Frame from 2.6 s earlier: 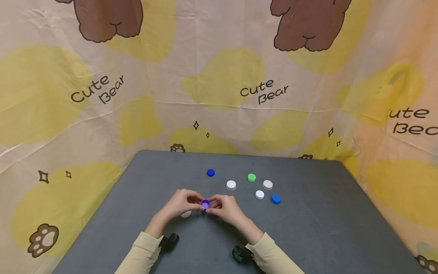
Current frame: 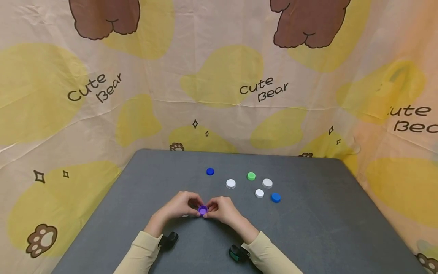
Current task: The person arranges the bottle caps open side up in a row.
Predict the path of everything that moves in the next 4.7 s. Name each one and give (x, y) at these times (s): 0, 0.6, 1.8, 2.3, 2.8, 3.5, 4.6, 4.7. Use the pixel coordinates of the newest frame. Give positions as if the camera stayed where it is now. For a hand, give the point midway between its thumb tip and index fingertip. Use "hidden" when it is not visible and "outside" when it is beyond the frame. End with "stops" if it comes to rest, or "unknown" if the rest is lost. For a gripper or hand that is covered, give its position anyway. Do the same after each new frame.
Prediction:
left hand: (200, 212) (199, 212) (205, 197) (214, 192) (222, 185) stops
right hand: (202, 213) (202, 213) (214, 202) (224, 195) (232, 189) stops

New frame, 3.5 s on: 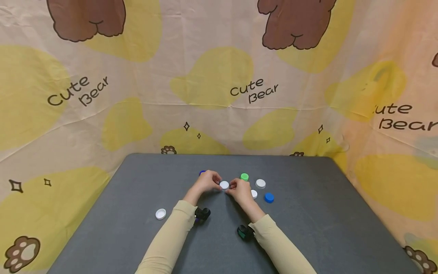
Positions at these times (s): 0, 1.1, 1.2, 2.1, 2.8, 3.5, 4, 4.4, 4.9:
white bottle cap with translucent rim: (224, 185) (224, 186) (224, 186) (224, 187) (222, 191) (221, 195) (219, 198) stops
left hand: (219, 186) (219, 188) (219, 188) (219, 189) (218, 192) (216, 197) (214, 200) stops
right hand: (225, 189) (223, 189) (223, 189) (223, 190) (221, 193) (219, 197) (217, 200) stops

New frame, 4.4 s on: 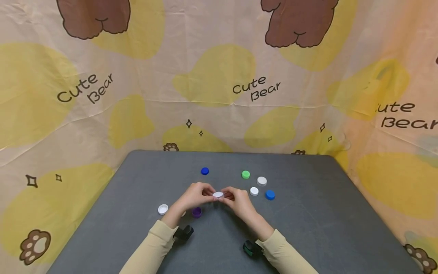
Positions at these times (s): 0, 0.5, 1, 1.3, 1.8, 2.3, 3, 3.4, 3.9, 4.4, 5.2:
white bottle cap with translucent rim: (218, 196) (218, 195) (218, 196) (218, 198) (217, 199) (216, 200) (214, 201) (214, 202) (215, 204) (214, 206) (214, 211)
left hand: (214, 198) (213, 196) (212, 196) (212, 197) (213, 199) (212, 200) (211, 203) (210, 204) (210, 207) (210, 209) (210, 212)
right hand: (217, 196) (217, 195) (217, 195) (217, 197) (217, 198) (216, 198) (214, 200) (213, 204) (214, 208) (213, 210) (215, 214)

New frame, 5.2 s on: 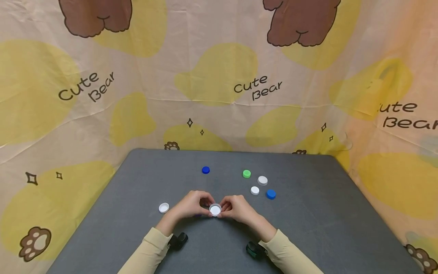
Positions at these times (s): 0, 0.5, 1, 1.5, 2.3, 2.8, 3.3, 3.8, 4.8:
left hand: (211, 211) (210, 212) (210, 213) (210, 210) (203, 186) (200, 174) (200, 171) (202, 172) (204, 173)
right hand: (216, 213) (215, 214) (215, 214) (216, 212) (214, 190) (209, 177) (209, 171) (207, 173) (206, 173)

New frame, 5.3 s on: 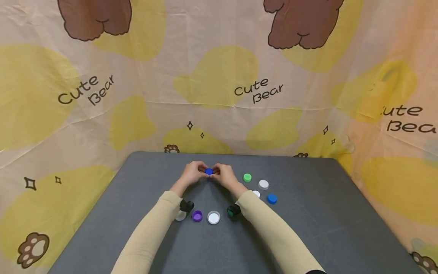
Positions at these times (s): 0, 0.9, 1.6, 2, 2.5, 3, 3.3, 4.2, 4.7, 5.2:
dark blue bottle cap: (209, 172) (212, 178) (217, 186) (219, 191) (223, 197) (224, 200) (226, 202) (231, 206) (232, 208) (231, 210)
left hand: (206, 173) (209, 179) (214, 188) (216, 193) (220, 199) (222, 203) (223, 205) (228, 208) stops
right hand: (208, 173) (211, 179) (216, 188) (219, 193) (221, 199) (223, 202) (225, 203) (230, 208) stops

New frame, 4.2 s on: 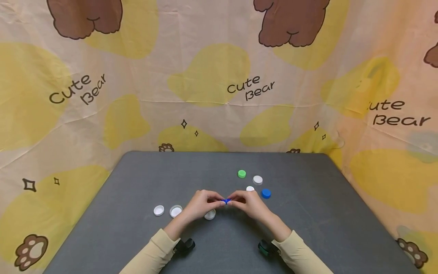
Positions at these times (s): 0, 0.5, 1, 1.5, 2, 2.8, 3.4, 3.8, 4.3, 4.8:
dark blue bottle cap: (226, 201) (226, 202) (226, 204) (225, 205) (225, 205) (227, 208) (227, 209) (226, 211) stops
left hand: (223, 204) (223, 203) (223, 204) (222, 205) (223, 206) (224, 208) (224, 211) stops
right hand: (225, 203) (226, 203) (226, 204) (224, 203) (225, 205) (225, 210) (226, 212) stops

